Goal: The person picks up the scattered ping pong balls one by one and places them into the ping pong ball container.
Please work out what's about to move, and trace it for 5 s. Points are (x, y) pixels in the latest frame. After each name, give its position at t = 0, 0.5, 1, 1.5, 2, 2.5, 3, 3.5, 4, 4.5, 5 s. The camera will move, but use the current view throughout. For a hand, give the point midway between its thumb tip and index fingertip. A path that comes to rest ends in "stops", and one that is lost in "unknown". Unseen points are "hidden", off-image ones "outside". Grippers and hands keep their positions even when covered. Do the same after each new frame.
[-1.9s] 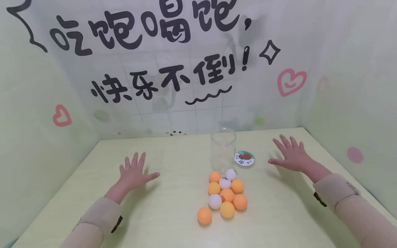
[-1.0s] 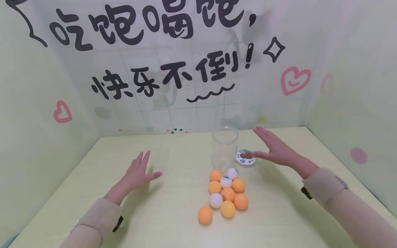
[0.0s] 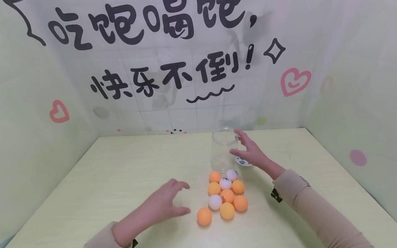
orange ping pong ball: (204, 217) (206, 220) (207, 219) (201, 225) (197, 180) (199, 150) (200, 136) (209, 128) (216, 127) (222, 132) (225, 142)
left hand: (184, 199) (200, 226) (202, 223) (198, 224) (195, 181) (195, 151) (197, 135) (205, 126) (214, 125) (219, 130) (218, 130)

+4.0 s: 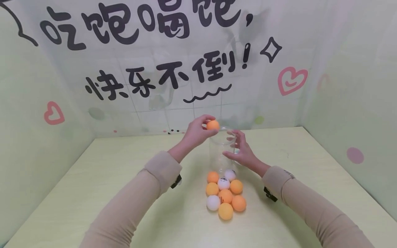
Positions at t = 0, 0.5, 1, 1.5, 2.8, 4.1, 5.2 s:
orange ping pong ball: (213, 127) (219, 131) (222, 141) (214, 161) stops
orange ping pong ball: (239, 203) (239, 203) (239, 203) (239, 203) (239, 203) (239, 204) (241, 190)
left hand: (211, 125) (217, 130) (215, 130) (211, 133) (211, 141) unknown
right hand: (222, 142) (223, 142) (223, 142) (223, 142) (224, 143) (231, 208) (233, 191)

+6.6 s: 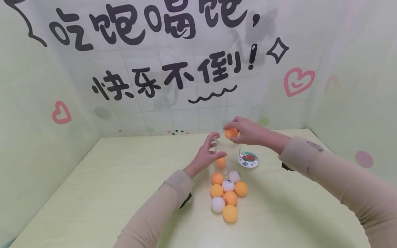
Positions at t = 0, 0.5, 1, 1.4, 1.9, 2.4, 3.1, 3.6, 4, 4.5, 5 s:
orange ping pong ball: (231, 133) (231, 135) (229, 160) stops
yellow-orange ping pong ball: (241, 189) (241, 189) (241, 189) (241, 189) (241, 189) (239, 189) (239, 193) (241, 192) (241, 187) (245, 178) (241, 167)
right hand: (223, 135) (222, 136) (222, 137) (228, 137) (230, 168) (231, 189) (230, 194) (232, 194) (232, 189) (236, 179) (233, 171)

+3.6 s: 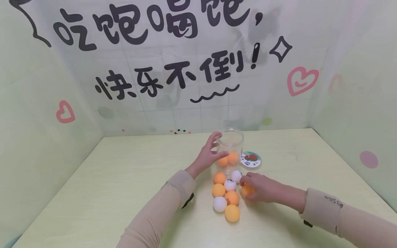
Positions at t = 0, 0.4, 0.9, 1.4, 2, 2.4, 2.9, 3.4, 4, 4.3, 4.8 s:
yellow-orange ping pong ball: (247, 190) (247, 185) (252, 176) (248, 166) (246, 158) (244, 152) (241, 139) (234, 133) (228, 163) stops
right hand: (238, 193) (238, 188) (242, 178) (239, 169) (236, 161) (235, 156) (232, 141) (225, 135) (225, 136) (226, 139) (230, 167)

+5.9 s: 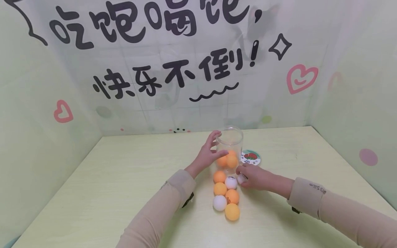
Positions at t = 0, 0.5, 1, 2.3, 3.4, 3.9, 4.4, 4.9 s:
white ping pong ball: (241, 178) (244, 175) (248, 168) (242, 134) (225, 148) stops
right hand: (234, 180) (237, 176) (240, 168) (234, 138) (227, 135) (232, 143) (228, 167) (225, 181)

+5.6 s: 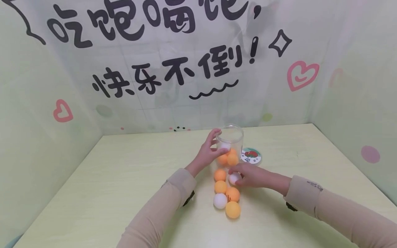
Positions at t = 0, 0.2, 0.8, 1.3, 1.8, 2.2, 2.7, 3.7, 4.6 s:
white ping pong ball: (234, 179) (237, 177) (241, 169) (246, 157) (246, 142) (238, 130) (233, 132) (227, 152) (227, 152)
right hand: (227, 179) (229, 178) (234, 170) (238, 159) (237, 144) (230, 132) (225, 132) (229, 153) (225, 192)

